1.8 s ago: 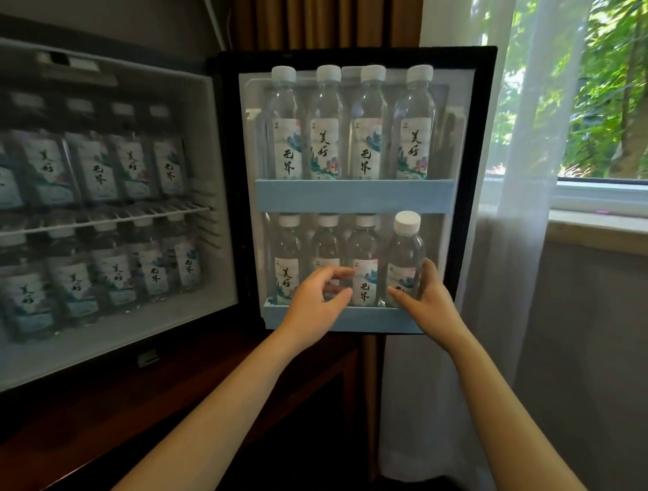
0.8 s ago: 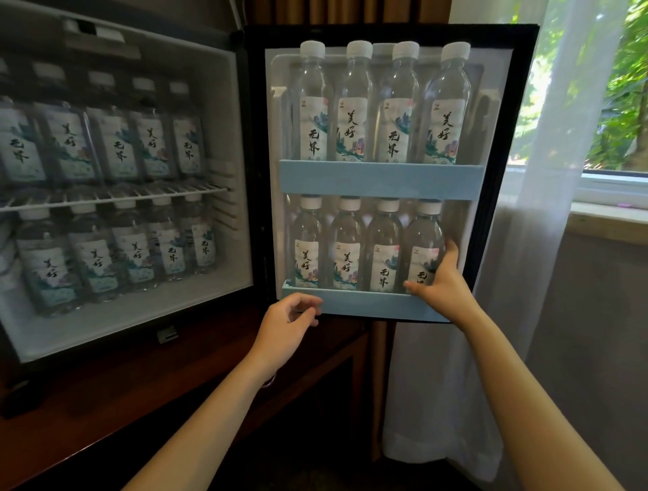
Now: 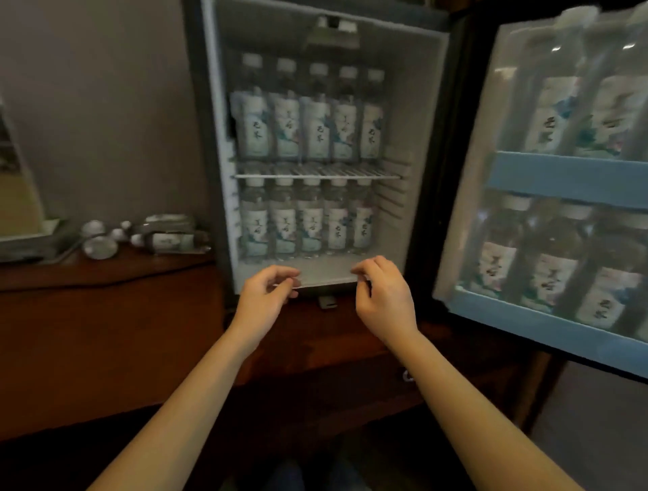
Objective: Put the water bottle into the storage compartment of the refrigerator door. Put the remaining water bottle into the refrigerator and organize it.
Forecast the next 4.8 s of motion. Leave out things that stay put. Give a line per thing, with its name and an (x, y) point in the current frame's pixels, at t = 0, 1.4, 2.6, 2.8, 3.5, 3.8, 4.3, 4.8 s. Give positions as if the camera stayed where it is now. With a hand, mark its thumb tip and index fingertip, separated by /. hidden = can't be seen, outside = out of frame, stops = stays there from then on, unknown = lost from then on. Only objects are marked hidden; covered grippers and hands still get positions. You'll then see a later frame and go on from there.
clear water bottle with white cap: (170, 242) (146, 244) (118, 256) (120, 261) (196, 302) (272, 280) (344, 103) (344, 115)
left hand: (288, 278)/(301, 272) (108, 264)/(113, 256) (147, 277)/(145, 255) (151, 283)/(147, 261) (225, 350)/(212, 306) (296, 319)/(286, 284) (354, 143)/(338, 123) (344, 146)/(338, 148)
right hand: (361, 276)/(354, 273) (161, 261)/(179, 230) (120, 308)/(145, 268) (122, 313)/(145, 277) (194, 361)/(207, 316) (269, 334)/(274, 294) (328, 156)/(339, 122) (333, 156)/(350, 138)

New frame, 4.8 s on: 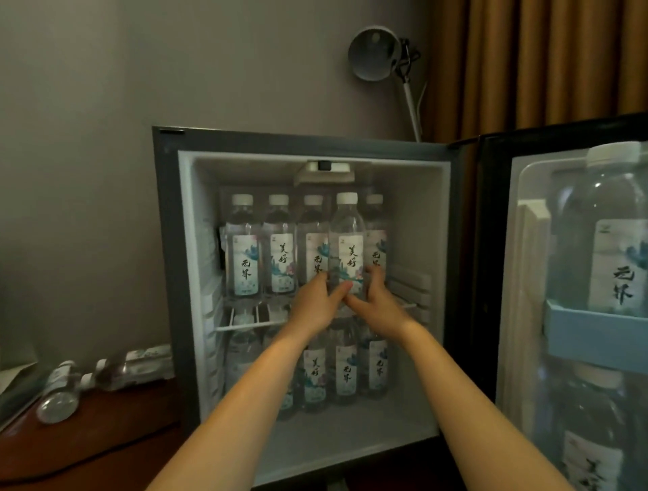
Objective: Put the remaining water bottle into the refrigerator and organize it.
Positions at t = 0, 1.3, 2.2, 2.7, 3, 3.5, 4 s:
clear water bottle with white cap: (347, 248) (370, 248) stops
clear water bottle with white cap: (60, 393) (60, 393) (60, 393) (59, 385) (46, 425) outside outside
left hand: (350, 278)/(343, 277) (308, 358)/(314, 363) (45, 430)/(53, 420) (18, 434)/(22, 422) (9, 420)/(36, 426) (11, 483)/(23, 473) outside
right hand: (338, 292)/(356, 266) (333, 334)/(330, 326) (86, 403)/(91, 400) (37, 400)/(78, 388) (38, 428)/(58, 423) outside outside

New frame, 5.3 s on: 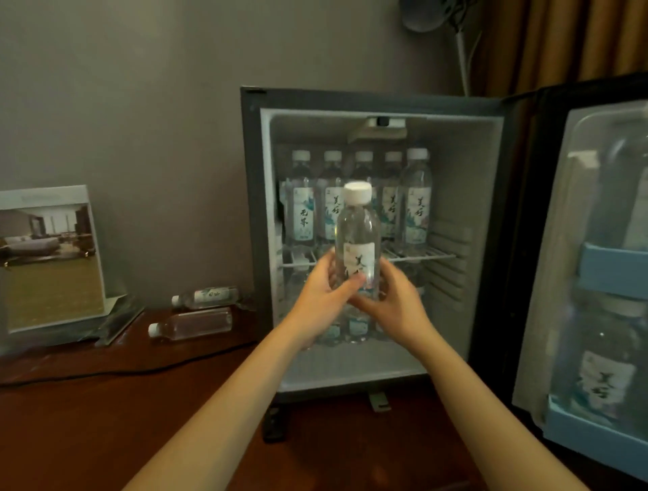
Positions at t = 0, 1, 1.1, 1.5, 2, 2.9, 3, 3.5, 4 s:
clear water bottle with white cap: (357, 248) (385, 200) stops
clear water bottle with white cap: (192, 325) (192, 325) (192, 325) (192, 325) (192, 325) (185, 323) (185, 323) (184, 341) (179, 334)
left hand: (364, 274)/(354, 246) (385, 225)/(374, 212) (384, 225)/(376, 215) (366, 243)/(359, 229) (233, 332)/(244, 332) (156, 349)/(165, 345) (155, 349)/(165, 345) (160, 348)/(168, 346) (168, 334)/(174, 333)
right hand: (342, 292)/(352, 255) (390, 233)/(400, 221) (390, 234)/(399, 225) (383, 253)/(377, 255) (254, 330)/(257, 348) (195, 330)/(203, 300) (189, 332)/(203, 301) (186, 353)/(202, 323) (163, 345)/(187, 327)

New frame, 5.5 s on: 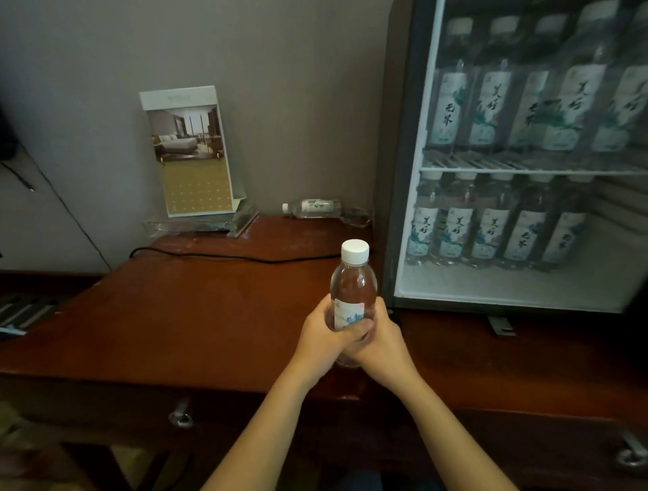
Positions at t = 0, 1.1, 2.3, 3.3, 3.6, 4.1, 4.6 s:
clear water bottle with white cap: (353, 303) (529, 122) (526, 91) stops
left hand: (371, 324)/(359, 298) (550, 160)/(517, 129) (518, 128)/(488, 126) (304, 236)/(312, 231) (276, 244)/(281, 240) (267, 236)/(271, 234) (275, 231)/(280, 234)
right hand: (329, 334)/(351, 304) (510, 178)/(532, 131) (531, 148)/(539, 123) (342, 241)/(331, 239) (309, 246)/(301, 246) (312, 223)/(318, 206) (307, 221)/(313, 200)

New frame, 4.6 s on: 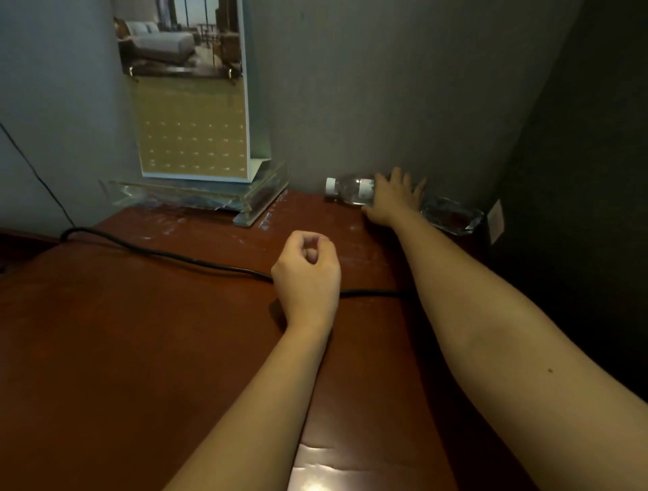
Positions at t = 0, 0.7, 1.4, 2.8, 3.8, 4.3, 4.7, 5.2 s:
clear water bottle with white cap: (371, 191) (363, 196) (390, 239) outside hidden hidden hidden hidden
left hand: (324, 234)/(332, 242) (319, 233)/(322, 235) (275, 220)/(296, 227) outside unknown
right hand: (366, 210)/(378, 176) (354, 216)/(374, 183) (348, 255)/(396, 224) outside unknown

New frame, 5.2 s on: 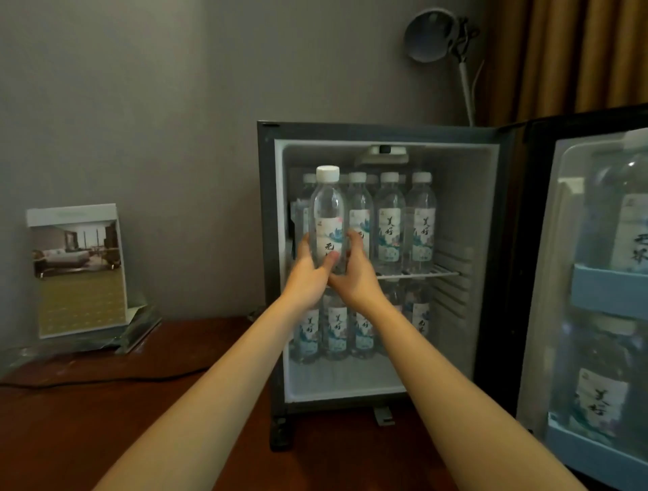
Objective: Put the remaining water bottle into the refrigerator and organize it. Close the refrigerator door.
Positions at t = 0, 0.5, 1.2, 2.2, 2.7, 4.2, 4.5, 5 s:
left hand: (336, 250)/(312, 229) (335, 248)/(313, 229) (333, 240)/(315, 239) (338, 253)/(306, 220) (340, 254)/(310, 222) (347, 286)/(330, 232) (349, 315)/(349, 292) (564, 420)/(578, 420)
right hand: (319, 268)/(342, 226) (326, 262)/(344, 237) (348, 264)/(343, 227) (424, 240)/(449, 223) (405, 255)/(424, 230) (361, 286)/(373, 251) (417, 305)/(418, 276) outside

